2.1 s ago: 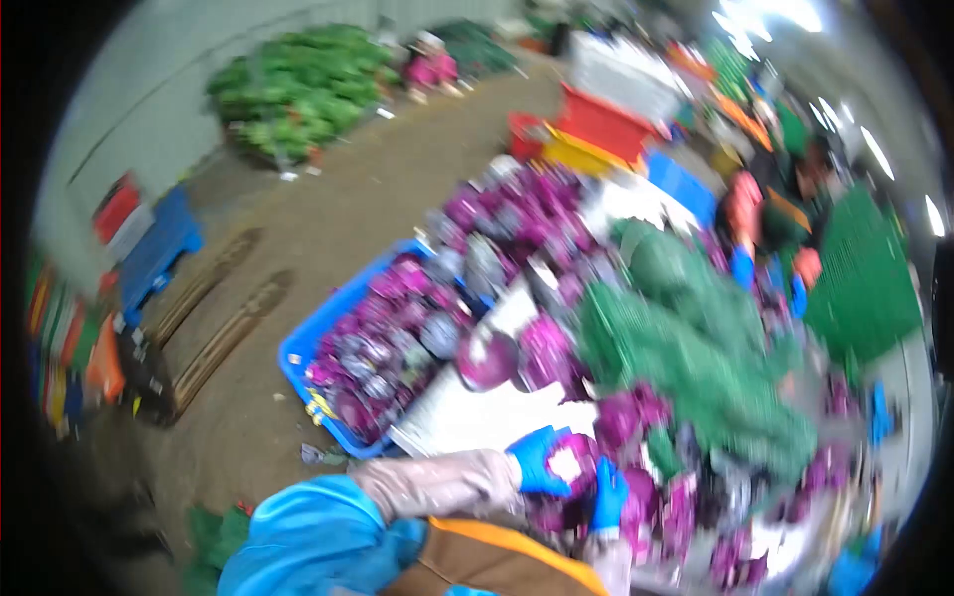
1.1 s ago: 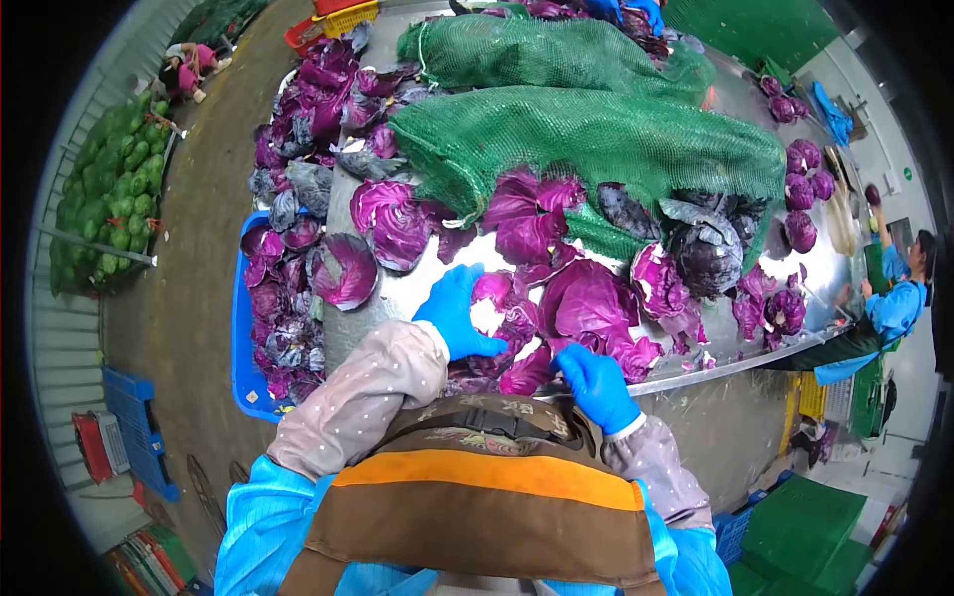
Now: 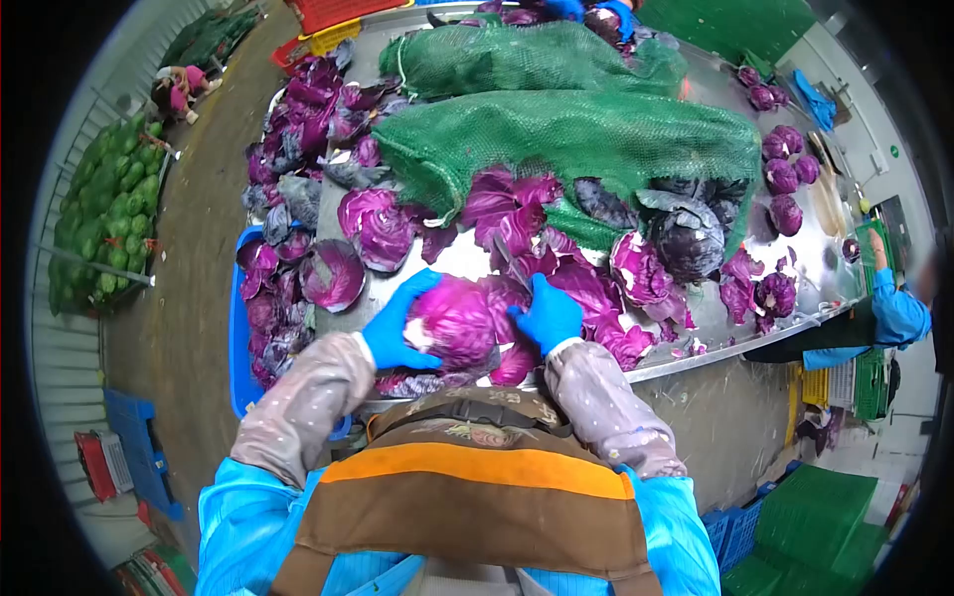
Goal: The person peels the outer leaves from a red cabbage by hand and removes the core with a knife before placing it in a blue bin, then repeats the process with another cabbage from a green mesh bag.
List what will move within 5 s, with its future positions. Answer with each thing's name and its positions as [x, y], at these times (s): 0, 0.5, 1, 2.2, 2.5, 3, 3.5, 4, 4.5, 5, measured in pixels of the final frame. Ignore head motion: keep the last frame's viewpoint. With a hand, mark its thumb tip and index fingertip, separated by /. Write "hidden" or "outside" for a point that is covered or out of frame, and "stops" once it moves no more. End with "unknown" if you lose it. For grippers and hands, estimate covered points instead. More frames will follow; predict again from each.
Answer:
trimmed bright purple cabbage: [452, 323] [407, 314] [402, 330] [402, 362] [611, 314] [777, 266] [749, 102] stops
red cabbage with dark outer leaves: [689, 240] [689, 240] [689, 240] [689, 240] [689, 240] [689, 240] [680, 239] [588, 271] [518, 282] [552, 276]
knife: [517, 273] [476, 290] [430, 309] [513, 257] [689, 269] [677, 274] [665, 280] [654, 285] [614, 274] hidden
pile of loose purple cabbage leaves: [589, 295] [589, 295] [589, 295] [589, 295] [585, 289] [578, 280] [359, 237] [283, 311] stops
left hand: [435, 363]/[432, 276] [414, 337]/[374, 274] [405, 373]/[365, 290] [396, 306]/[445, 306] [568, 286]/[601, 282] [613, 356]/[634, 314] [393, 305]/[386, 266] [583, 268]/[558, 238] [525, 333]/[504, 233] [561, 331]/[528, 230]
right hand: [514, 307]/[535, 290] [463, 346]/[483, 288] [446, 338]/[443, 312] [504, 324]/[509, 273] [653, 320]/[618, 291] [788, 292]/[779, 276] [706, 225]/[707, 211] [628, 303]/[626, 276] [584, 297]/[581, 279] [601, 339]/[602, 323]

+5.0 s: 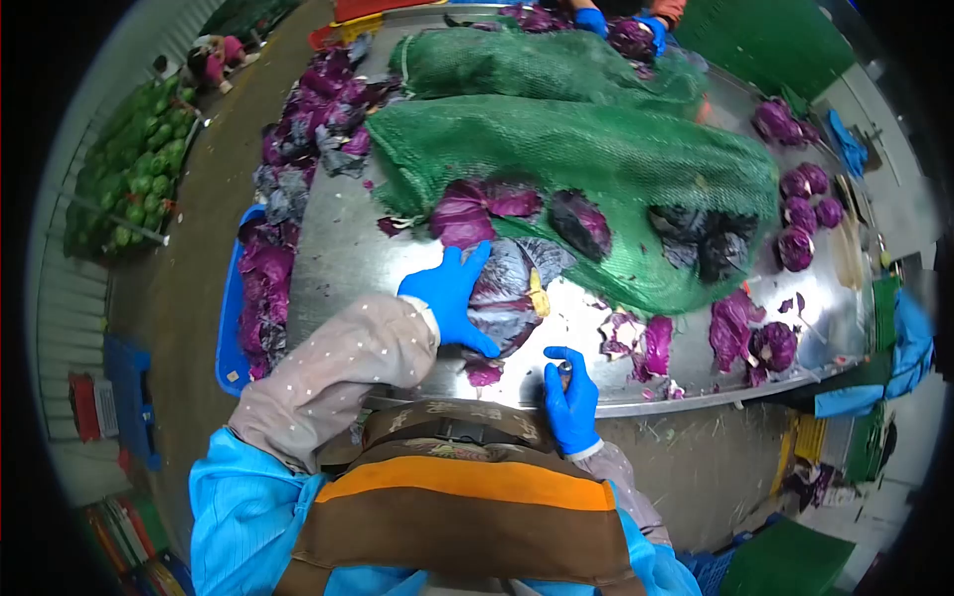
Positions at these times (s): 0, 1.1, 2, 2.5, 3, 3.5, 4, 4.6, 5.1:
red cabbage with dark outer leaves: [502, 295] [533, 294] [476, 329] [489, 337] [455, 347] [441, 334] [458, 337] [474, 322] [482, 325]
knife: hidden hidden [608, 264] [523, 311] [542, 237] [535, 249] [529, 261] [485, 324] [535, 296]
gray-purple cabbage leaf: hidden hidden hidden hidden [452, 313] [415, 308] [322, 306] [372, 285] [372, 285]
left hand: [496, 355]/[483, 244] [539, 331]/[511, 234] [496, 347]/[468, 253] [504, 359]/[485, 285] [436, 366]/[412, 312] [422, 321]/[403, 293] [400, 330]/[364, 262] [478, 348]/[451, 275] [487, 359]/[443, 278]
right hand: [548, 370]/[553, 353] [547, 340]/[557, 332] [591, 293]/[588, 303] [523, 335]/[540, 308] [521, 276]/[540, 245] [447, 367]/[470, 300] [495, 311]/[497, 292] [501, 350]/[523, 310] [533, 309]/[547, 296]

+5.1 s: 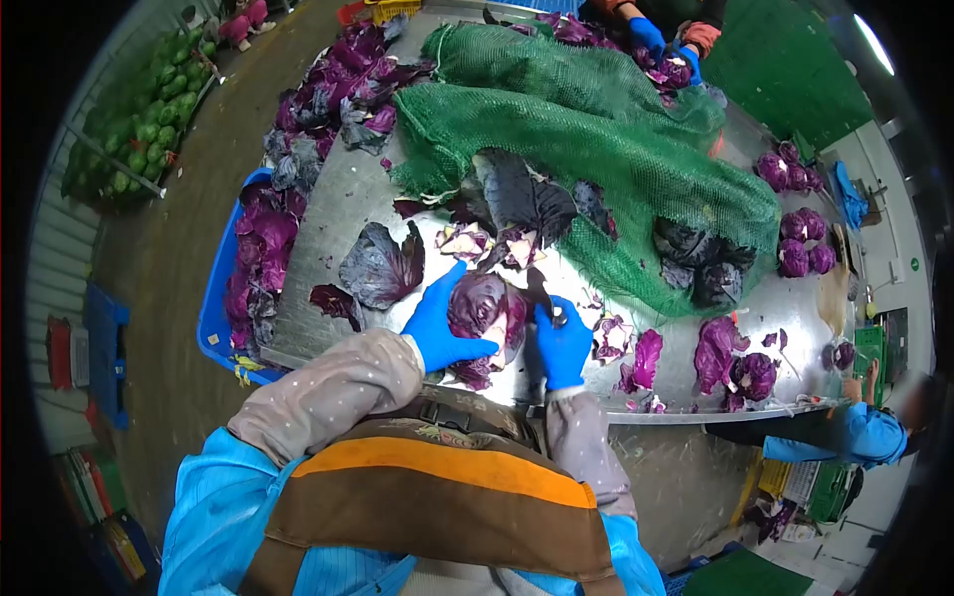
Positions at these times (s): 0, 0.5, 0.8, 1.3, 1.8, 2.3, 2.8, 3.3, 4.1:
red cabbage with dark outer leaves: [486, 316] [471, 312] [495, 301] [502, 300] [495, 303] [487, 308] [501, 319] [498, 315] [516, 318]
knife: [541, 295] [574, 283] [508, 297] [512, 304] [553, 257] [548, 331] [547, 336] [540, 297] [531, 249]
left hand: [489, 349]/[455, 265] [467, 354]/[446, 268] [496, 332]/[478, 251] [505, 329]/[483, 250] [494, 342]/[471, 252] [498, 354]/[441, 299] [494, 353]/[492, 255] [496, 349]/[477, 254] [505, 351]/[497, 254]
right hand: [538, 308]/[552, 297] [568, 302]/[587, 295] [522, 330]/[552, 283] [527, 333]/[553, 290] [533, 274]/[552, 255] [519, 342]/[551, 306] [543, 354]/[576, 319] [532, 326]/[544, 308] [544, 292]/[549, 290]

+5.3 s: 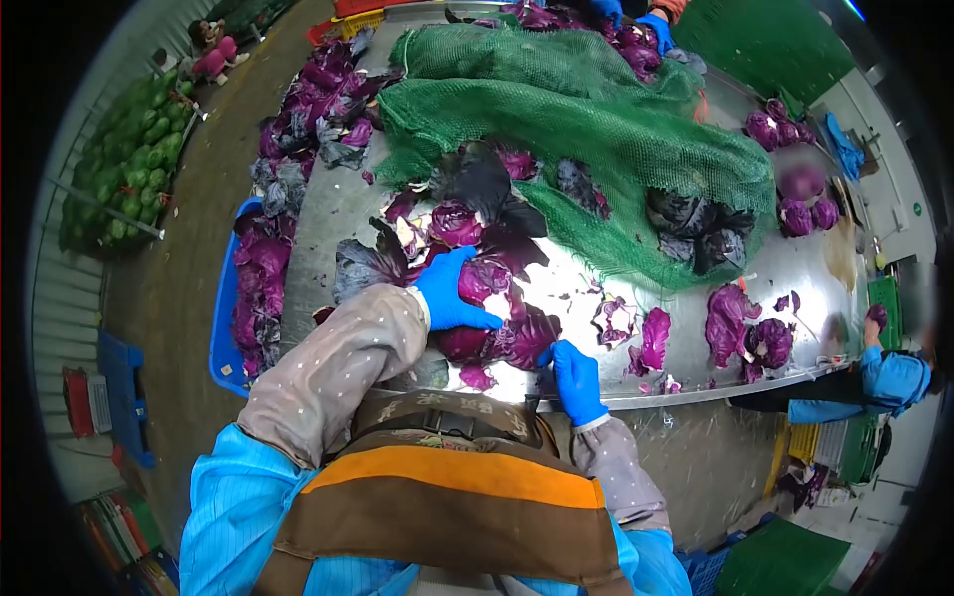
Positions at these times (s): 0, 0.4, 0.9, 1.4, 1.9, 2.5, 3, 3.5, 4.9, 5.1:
red cabbage with dark outer leaves: [480, 298] [484, 288] [490, 299] [492, 300] [496, 312] [492, 312] [486, 321] [505, 335] [514, 329] [506, 329]
knife: hidden hidden [511, 249] [513, 249] [555, 270] hidden hidden [517, 301] [511, 277] [509, 281]
left hand: [494, 327]/[469, 246] [498, 316]/[470, 241] [485, 329]/[487, 247] [484, 319]/[491, 240] [483, 341]/[488, 244] [482, 354]/[493, 248] [492, 363]/[456, 266] [504, 373]/[492, 274] [506, 363]/[504, 273] [497, 365]/[495, 273]
right hand: [547, 350]/[543, 355] [559, 335]/[549, 354] [511, 308]/[516, 269] [520, 290]/[527, 275] [550, 272]/[549, 276] [524, 320]/[521, 280] [526, 319]/[527, 307] [529, 341]/[534, 297] [525, 302]/[523, 289] [519, 299]/[522, 287]

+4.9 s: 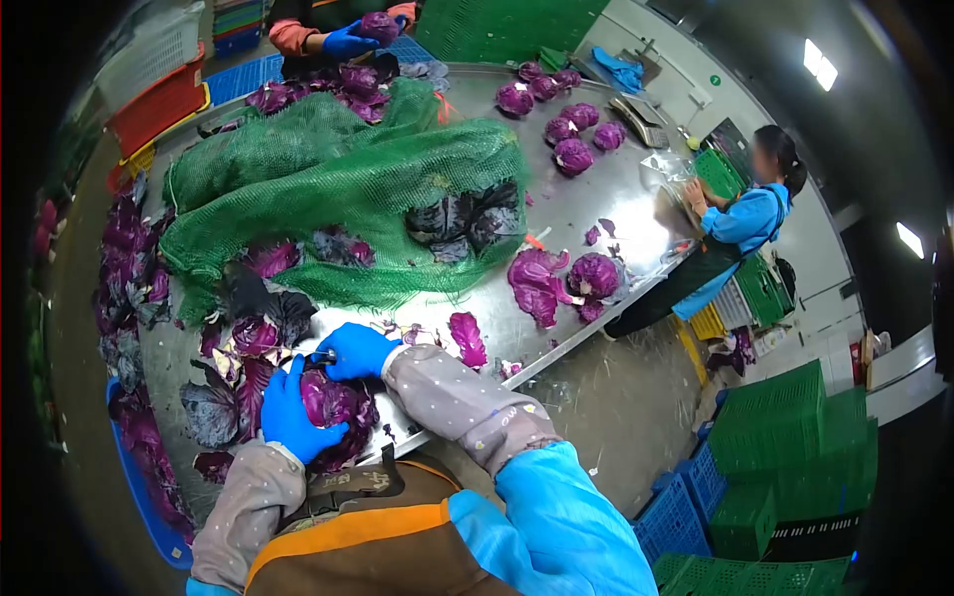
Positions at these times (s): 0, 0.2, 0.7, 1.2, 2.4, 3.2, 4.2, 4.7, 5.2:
red cabbage with dark outer leaves: [328, 402] [321, 405] [271, 436] [257, 431] [299, 421] [285, 440] [296, 425] [294, 426] [283, 438]
knife: [309, 359] [308, 363] [304, 381] [300, 401] [310, 384] [298, 335] [296, 369] [296, 384] [304, 381]
left hand: [339, 433]/[295, 361] [334, 438]/[287, 365] [286, 455]/[228, 426] [255, 452]/[267, 465] [335, 454]/[264, 394] [298, 473]/[254, 408] [322, 445]/[257, 391] [319, 457]/[254, 391] [310, 461]/[256, 396]
right hand: [329, 374]/[325, 363] [322, 374]/[322, 363] [341, 339]/[352, 334] [294, 441]/[284, 386] [316, 401]/[316, 367] [291, 357]/[299, 325] [351, 405]/[349, 402] [307, 399]/[306, 376] [314, 394]/[318, 385]

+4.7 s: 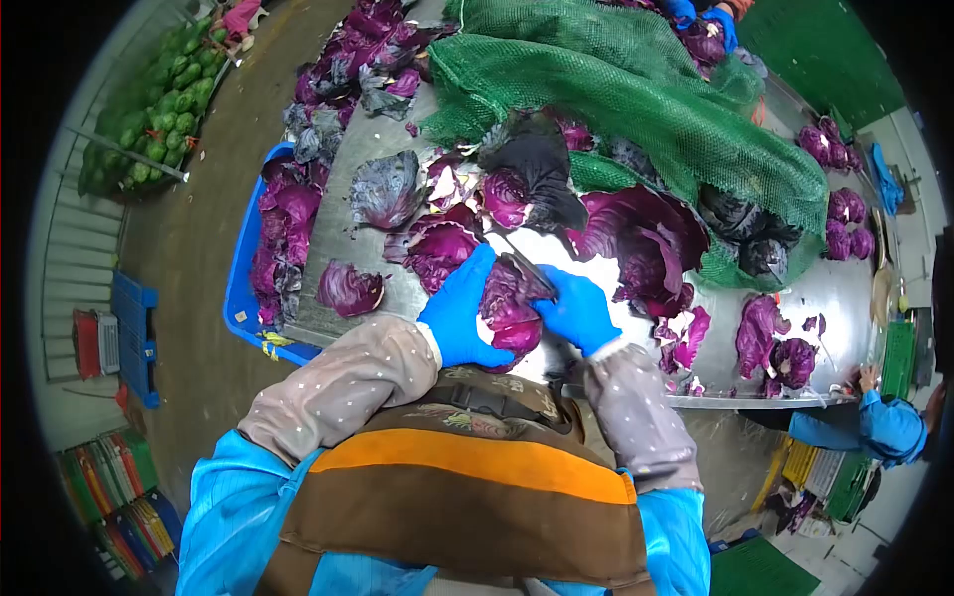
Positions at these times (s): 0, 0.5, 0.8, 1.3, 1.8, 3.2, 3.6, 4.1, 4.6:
red cabbage with dark outer leaves: [505, 308] [484, 313] [461, 315] [471, 293] [494, 262] [491, 288] [497, 292] [497, 294] [502, 288]
knife: [529, 268] [533, 268] [584, 260] [553, 267] [516, 277] [526, 325] [579, 259] [622, 236] [627, 243]
left hand: [507, 355]/[484, 247] [495, 352]/[485, 254] [442, 342]/[431, 257] [460, 286]/[441, 294] [516, 309]/[456, 218] [504, 335]/[463, 246] [504, 337]/[467, 246] [486, 337]/[486, 243] [489, 323]/[512, 250]
right hand: [533, 290]/[543, 267] [535, 287]/[544, 281] [587, 271]/[594, 263] [482, 325]/[515, 256] [528, 311]/[562, 258] [541, 351]/[548, 335] [569, 291]/[550, 298] [613, 259]/[594, 285] [622, 263]/[594, 297]

